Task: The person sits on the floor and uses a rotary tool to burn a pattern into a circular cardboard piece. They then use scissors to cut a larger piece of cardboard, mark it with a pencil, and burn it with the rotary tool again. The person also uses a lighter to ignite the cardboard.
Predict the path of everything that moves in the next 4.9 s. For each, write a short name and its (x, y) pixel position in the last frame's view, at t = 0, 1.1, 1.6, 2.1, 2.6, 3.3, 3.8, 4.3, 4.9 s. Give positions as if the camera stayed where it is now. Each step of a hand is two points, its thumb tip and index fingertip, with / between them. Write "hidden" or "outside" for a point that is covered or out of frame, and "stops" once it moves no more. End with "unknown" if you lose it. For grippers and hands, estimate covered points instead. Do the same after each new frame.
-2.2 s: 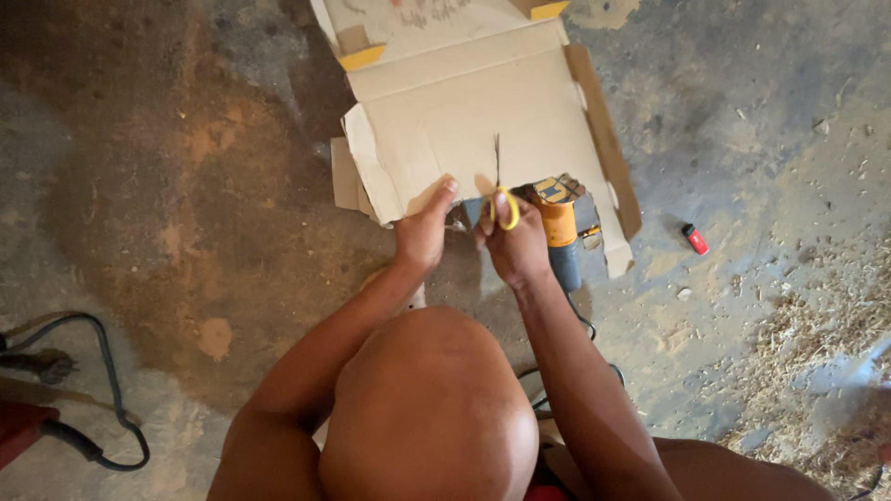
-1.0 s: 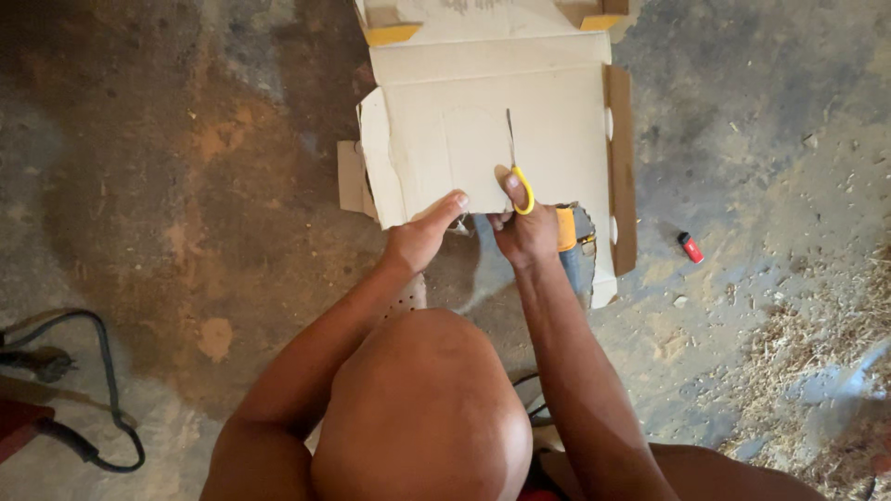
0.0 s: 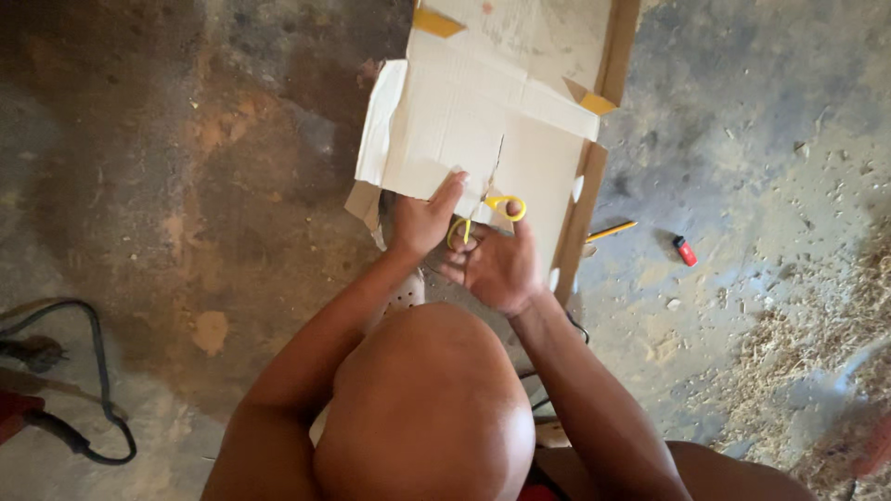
yellow-handled scissors: (484, 209) (545, 181) (528, 165) (527, 167) (543, 144) (538, 149) (572, 131) (586, 132) (596, 106)
cardboard pizza box: (498, 111) (529, 78) (526, 71) (520, 63) (518, 65) (517, 69) (538, 60) (558, 75) (580, 49)
left hand: (457, 179)/(451, 171) (434, 149)/(441, 133) (436, 156)/(439, 180) (456, 152)/(463, 149) (465, 151)/(465, 132) (445, 129)/(446, 105) (453, 130)/(464, 117) (459, 128)/(473, 95) (464, 97)/(482, 56)
right hand: (512, 200)/(463, 228) (565, 194)/(524, 192) (542, 174)/(505, 186) (530, 178)/(515, 195) (546, 152)/(531, 170) (541, 162)/(538, 180) (573, 146)/(564, 155) (592, 156)/(586, 154) (594, 130)/(600, 132)

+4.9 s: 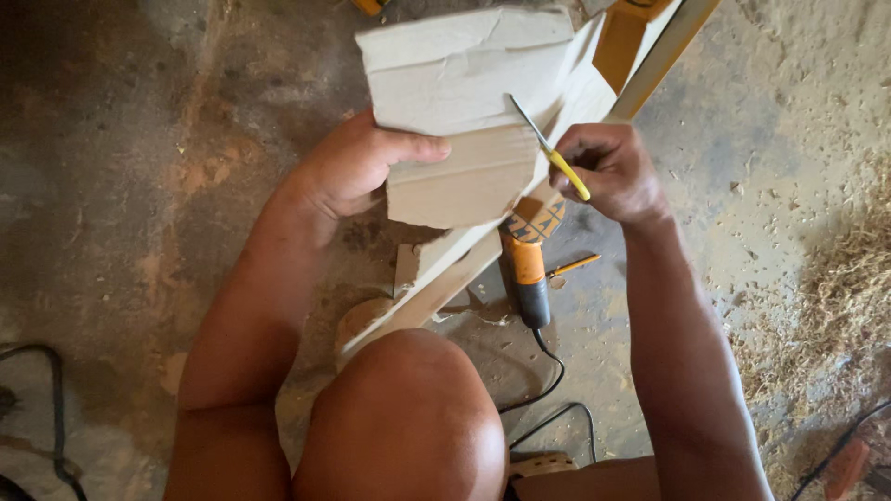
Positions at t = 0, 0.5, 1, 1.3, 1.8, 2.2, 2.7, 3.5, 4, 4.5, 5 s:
yellow-handled scissors: (554, 154) (576, 141) (591, 136) (583, 115) (599, 109) (603, 118) (605, 135) (642, 76) (634, 84) (570, 77) (644, 107)
cardboard pizza box: (536, 109) (542, 96) (561, 94) (567, 48) (544, 36) (545, 35) (551, 29) (610, 16) (641, 18) outside outside
plain round cardboard cutout: hidden hidden hidden hidden hidden hidden hidden hidden (489, 81) (429, 73) (400, 78)
left hand: (438, 148)/(453, 113) (448, 117)/(448, 134) (472, 108)/(471, 114) (427, 111)/(474, 83) (475, 127)/(474, 107) (481, 119)/(485, 86) (479, 130)/(488, 92) (494, 145)/(504, 80) (465, 151)/(490, 77) (411, 133)/(431, 37) (382, 104)/(362, 81)
right hand: (554, 175)/(559, 176) (570, 165)/(576, 161) (589, 162)/(599, 163) (560, 125)/(575, 139) (610, 145)/(578, 135) (601, 157)/(582, 162) (609, 175)/(599, 163) (637, 129)/(627, 115) (622, 132)/(637, 110) (575, 116)/(582, 96) (646, 134)/(620, 122)

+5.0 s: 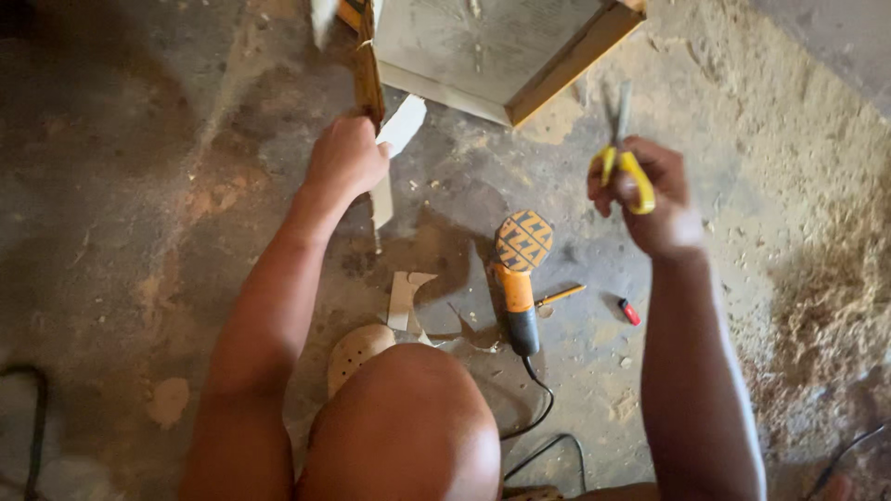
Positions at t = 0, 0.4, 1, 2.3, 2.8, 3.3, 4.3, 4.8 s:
yellow-handled scissors: (620, 159) (584, 235) (541, 261) stops
cardboard pizza box: (473, 56) (434, 75) hidden (175, 47) stops
plain round cardboard cutout: (401, 125) (338, 63) hidden (402, 238) stops
orange angle grinder with patterned disc: (517, 287) (517, 287) (517, 287) (521, 186) (520, 181) (510, 193) (514, 200) (514, 200)
clear bottle with red label: hidden hidden hidden hidden hidden outside (496, 261) (569, 210)
small bottle stopper: hidden hidden hidden hidden hidden hidden (499, 233) (480, 141)
left hand: (384, 147)/(367, 126) (348, 108)/(322, 111) unknown
right hand: (622, 182)/(600, 171) (581, 243)/(573, 250) (559, 273)/(566, 267) (495, 197)/(540, 185) (496, 190)/(529, 186) (487, 201)/(527, 191) (477, 281)/(505, 238) (544, 229)/(586, 195)

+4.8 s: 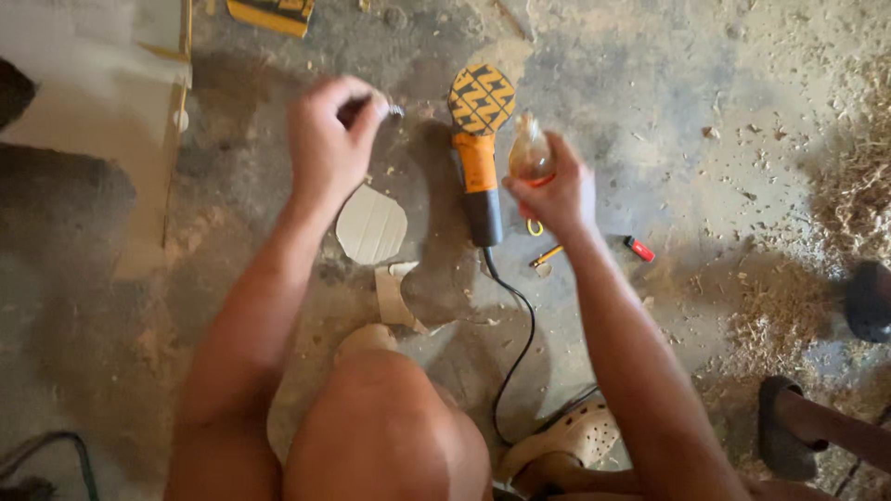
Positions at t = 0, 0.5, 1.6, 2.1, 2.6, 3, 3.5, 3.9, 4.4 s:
clear bottle with red label: (530, 156) (532, 103) (531, 84) (529, 86) (523, 111) (520, 115) (538, 152) (544, 174) (341, 109)
small bottle stopper: (391, 110) (375, 124) (394, 138) (394, 135) (486, 76) (494, 85) (519, 135) (559, 118) hidden
left hand: (378, 98)/(370, 97) (373, 121)/(366, 112) (393, 129)/(388, 125) (392, 127)/(389, 124) (491, 62)/(484, 55) (506, 75)/(498, 72) (435, 92)/(419, 71) (481, 201)/(481, 155) (377, 131)/(338, 80)
right hand: (508, 183)/(545, 135) (555, 120)/(547, 83) (567, 100)/(549, 60) (559, 112)/(546, 61) (528, 141)/(538, 85) (524, 146)/(533, 90) (543, 183)/(553, 138) (530, 195)/(540, 163) (477, 199)/(486, 171)

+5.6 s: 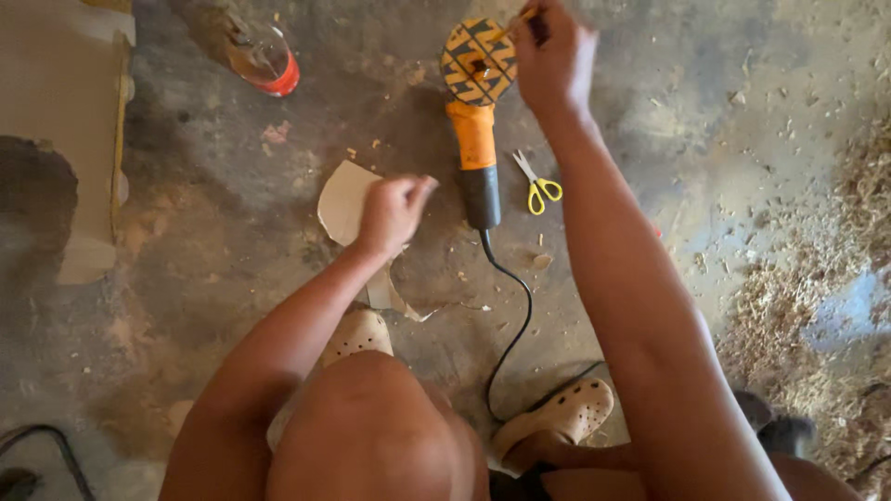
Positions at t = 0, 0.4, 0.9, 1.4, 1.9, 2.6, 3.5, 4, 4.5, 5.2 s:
yellow pencil: (526, 17) (484, 26) (491, 27) (509, 60) (519, 78) (543, 13) (493, 5) (482, 12) (482, 42) (490, 63)
left hand: (438, 174)/(426, 187) (478, 232)/(493, 186) stops
right hand: (519, 10)/(525, 9) (481, 22)/(486, 19) (486, 30)/(496, 28) (507, 62)/(513, 64) (522, 70)/(527, 71) (555, 7)/(566, 16) outside/(528, 2) (488, 7)/(498, 10) (488, 39)/(488, 36) (493, 62)/(498, 59)

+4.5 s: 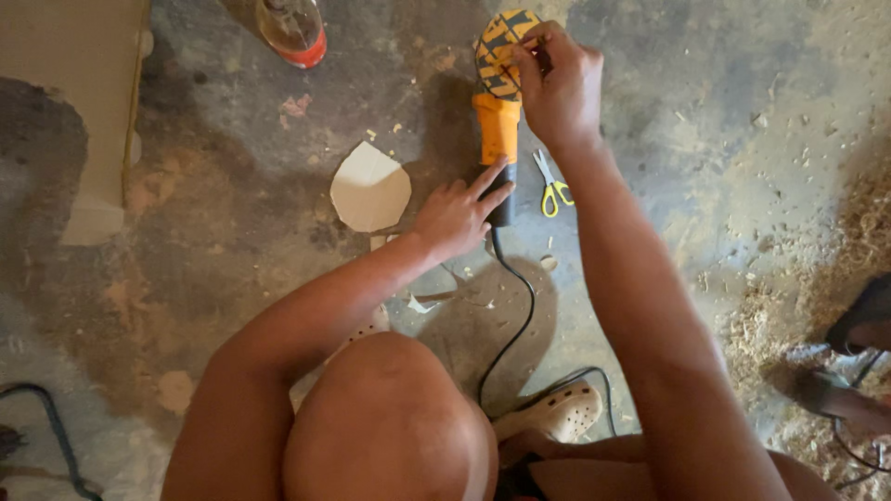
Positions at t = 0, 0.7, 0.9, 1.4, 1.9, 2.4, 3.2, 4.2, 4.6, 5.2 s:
yellow pencil: (521, 49) (526, 71) (545, 66) (551, 75) (567, 67) (563, 61) (582, 44) (576, 10) (559, 3) (548, 2)
right hand: (525, 45)/(526, 42) (527, 68)/(532, 67) (539, 68)/(543, 70) (553, 70)/(558, 73) (567, 67)/(573, 68) (578, 61)/(581, 60) (585, 39)/(587, 42) outside/(581, 2) outside outside

